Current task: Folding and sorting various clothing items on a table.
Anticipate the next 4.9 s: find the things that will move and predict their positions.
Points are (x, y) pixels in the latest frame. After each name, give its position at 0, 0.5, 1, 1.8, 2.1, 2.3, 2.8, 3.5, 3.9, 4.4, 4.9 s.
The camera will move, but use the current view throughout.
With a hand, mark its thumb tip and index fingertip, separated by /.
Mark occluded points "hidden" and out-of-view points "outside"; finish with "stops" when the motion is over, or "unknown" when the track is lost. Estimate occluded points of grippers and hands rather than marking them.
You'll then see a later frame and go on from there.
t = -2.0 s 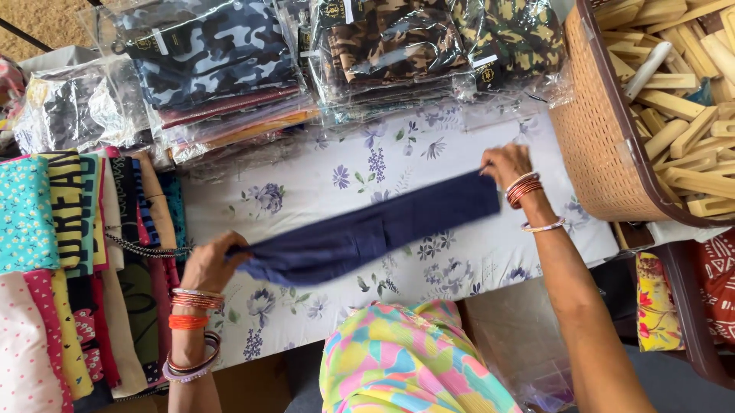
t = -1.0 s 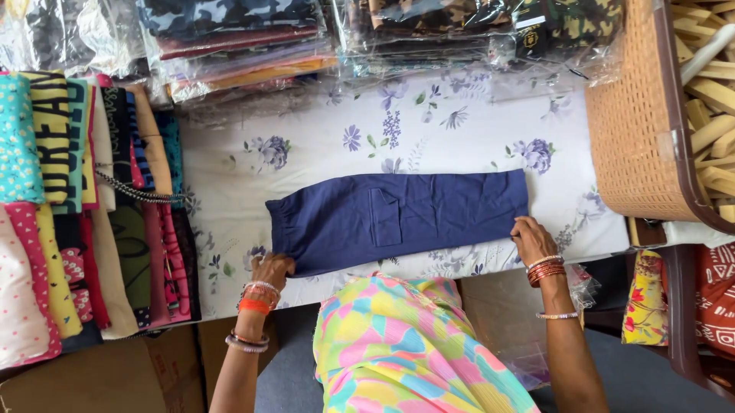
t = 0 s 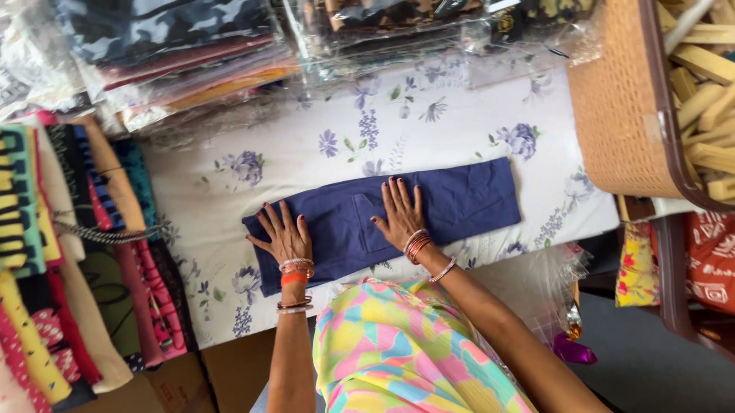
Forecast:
left hand: (303, 217)/(283, 200) (330, 229)/(304, 208) (368, 229)/(350, 201) (393, 218)/(376, 196) (401, 202)/(388, 179) (399, 207)/(387, 181) (383, 209)/(366, 182) (300, 208)/(283, 190) (358, 230)/(348, 206) (306, 269)/(286, 247) (364, 204)/(350, 176)
right hand: (372, 217)/(384, 183) (347, 228)/(348, 194) (354, 216)/(354, 185) (476, 162)/(496, 134) (409, 215)/(412, 184) (467, 183)/(482, 154) (456, 182)/(482, 157) (480, 169)/(501, 143) (371, 226)/(376, 194) (485, 188)/(505, 163) (395, 205)/(395, 171)

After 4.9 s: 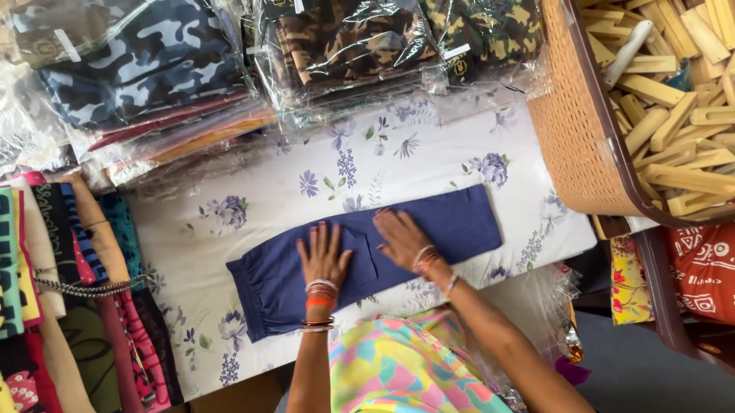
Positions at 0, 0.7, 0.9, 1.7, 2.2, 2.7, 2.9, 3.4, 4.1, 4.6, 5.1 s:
navy blue cargo pants: (365, 252) (361, 251) (364, 253) (369, 259) (368, 255) (369, 253) (366, 254) (334, 269) stops
left hand: (350, 250)/(335, 224) (296, 245)/(273, 228) (331, 262)/(305, 243) (308, 306)/(292, 289) (362, 234)/(358, 225) (361, 224)/(361, 219) (358, 222)/(361, 219) (348, 209)/(362, 217) (319, 232)/(319, 232) (373, 262)/(354, 237) (359, 257)/(344, 235)
right hand: (380, 249)/(378, 217) (455, 187)/(474, 160) (397, 234)/(407, 202) (478, 217)/(501, 196) (478, 219)/(497, 206) (478, 216)/(487, 215) (471, 219)/(472, 209) (368, 252)/(369, 237) (367, 250)/(362, 241) (358, 274)/(346, 248) (372, 236)/(374, 207)

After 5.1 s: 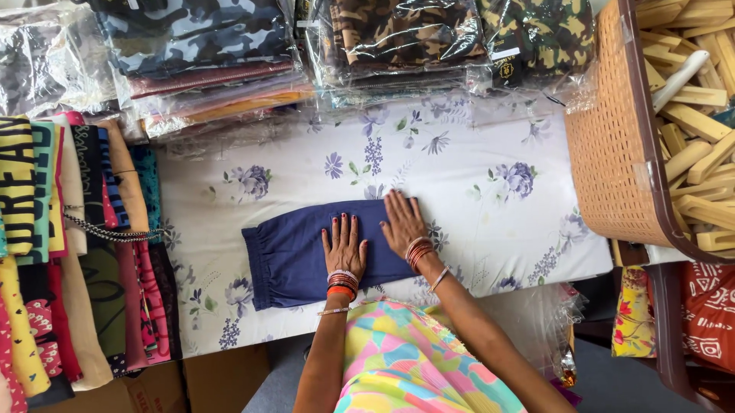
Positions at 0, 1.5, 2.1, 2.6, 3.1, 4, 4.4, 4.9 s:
navy blue cargo pants: (333, 249) (351, 242) (376, 236) (370, 236) (363, 242) (359, 247) stops
left hand: (364, 242)/(353, 217) (364, 240)/(366, 232) (428, 291)/(417, 258) (390, 272)/(404, 271) (356, 234)/(342, 213) (349, 228)/(333, 208) (344, 279)/(328, 254) (366, 242)/(346, 217)
right hand: (381, 223)/(387, 194) (424, 224)/(424, 216) (412, 215)/(418, 202) (331, 252)/(333, 236) (374, 227)/(377, 200) (369, 232)/(377, 199) (403, 294)/(391, 271) (375, 261)/(377, 230)

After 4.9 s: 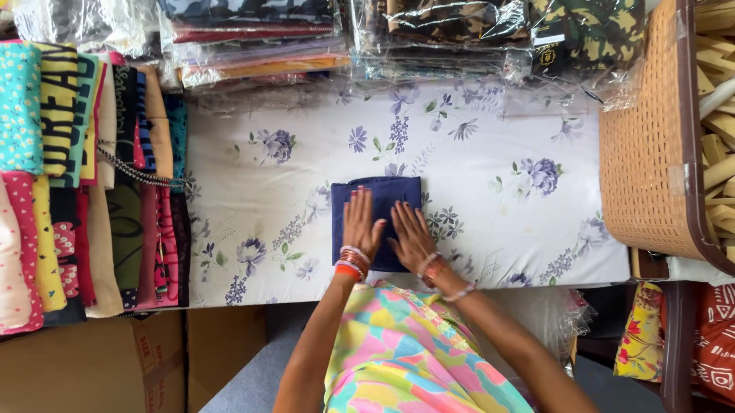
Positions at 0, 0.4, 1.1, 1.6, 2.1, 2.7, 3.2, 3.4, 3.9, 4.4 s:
navy blue cargo pants: (377, 223) (376, 223) (375, 219) (376, 224) (376, 223) (370, 226) (393, 213) stops
left hand: (383, 218)/(366, 190) (360, 207)/(351, 181) (373, 213)/(361, 187) (343, 231)/(317, 207) (346, 221)/(325, 201) (370, 221)/(386, 222) (341, 204)/(361, 197) (321, 198)/(347, 196) (402, 220)/(390, 192) (404, 222)/(381, 189)
right hand: (389, 238)/(395, 207) (392, 195)/(404, 166) (374, 252)/(372, 225) (410, 266)/(418, 234) (399, 206)/(421, 183) (412, 239)/(393, 239) (438, 232)/(428, 229) (455, 237)/(432, 233) (400, 215)/(403, 185) (408, 232)/(406, 206)

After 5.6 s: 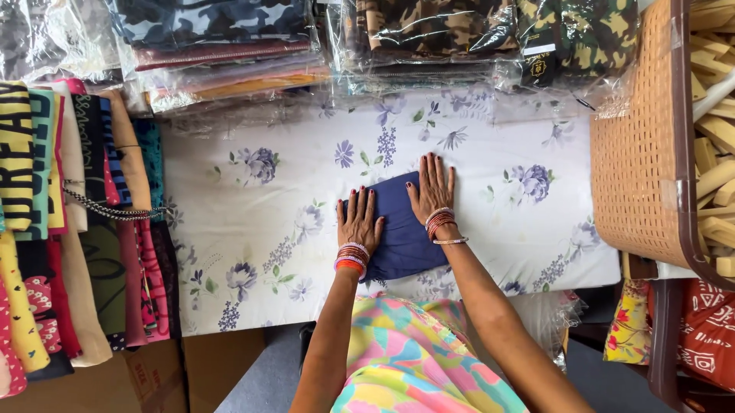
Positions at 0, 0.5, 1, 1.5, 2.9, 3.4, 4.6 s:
left hand: (381, 217)/(370, 189) (379, 214)/(369, 187) (361, 197)/(355, 180) (364, 211)/(354, 197) (399, 227)/(392, 199) (401, 222)/(392, 191) (378, 207)/(368, 182)
right hand: (410, 184)/(425, 155) (397, 258)/(399, 227) (425, 206)/(445, 178) (421, 199)/(426, 188) (393, 235)/(401, 200) (400, 239)/(406, 204) (419, 177)/(434, 148)

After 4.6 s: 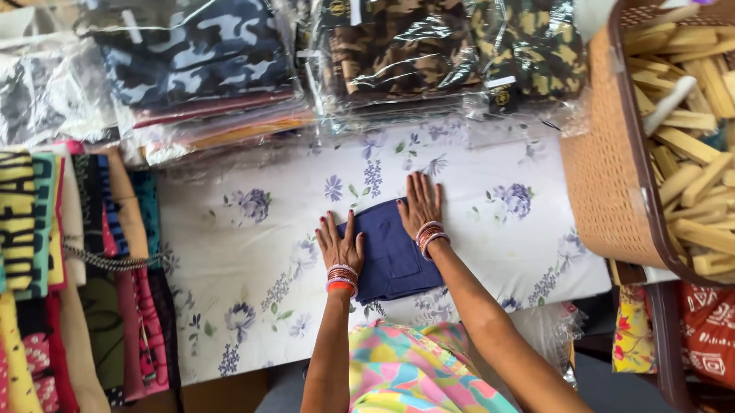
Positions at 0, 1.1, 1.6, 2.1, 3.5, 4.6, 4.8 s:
navy blue cargo pants: (388, 250) (391, 240) (310, 265) outside outside outside outside
left hand: (361, 233)/(349, 210) (368, 229)/(370, 234) (336, 227)/(328, 214) (47, 171)/(40, 154) outside outside outside
right hand: (398, 202)/(410, 174) (438, 250)/(447, 224) unknown

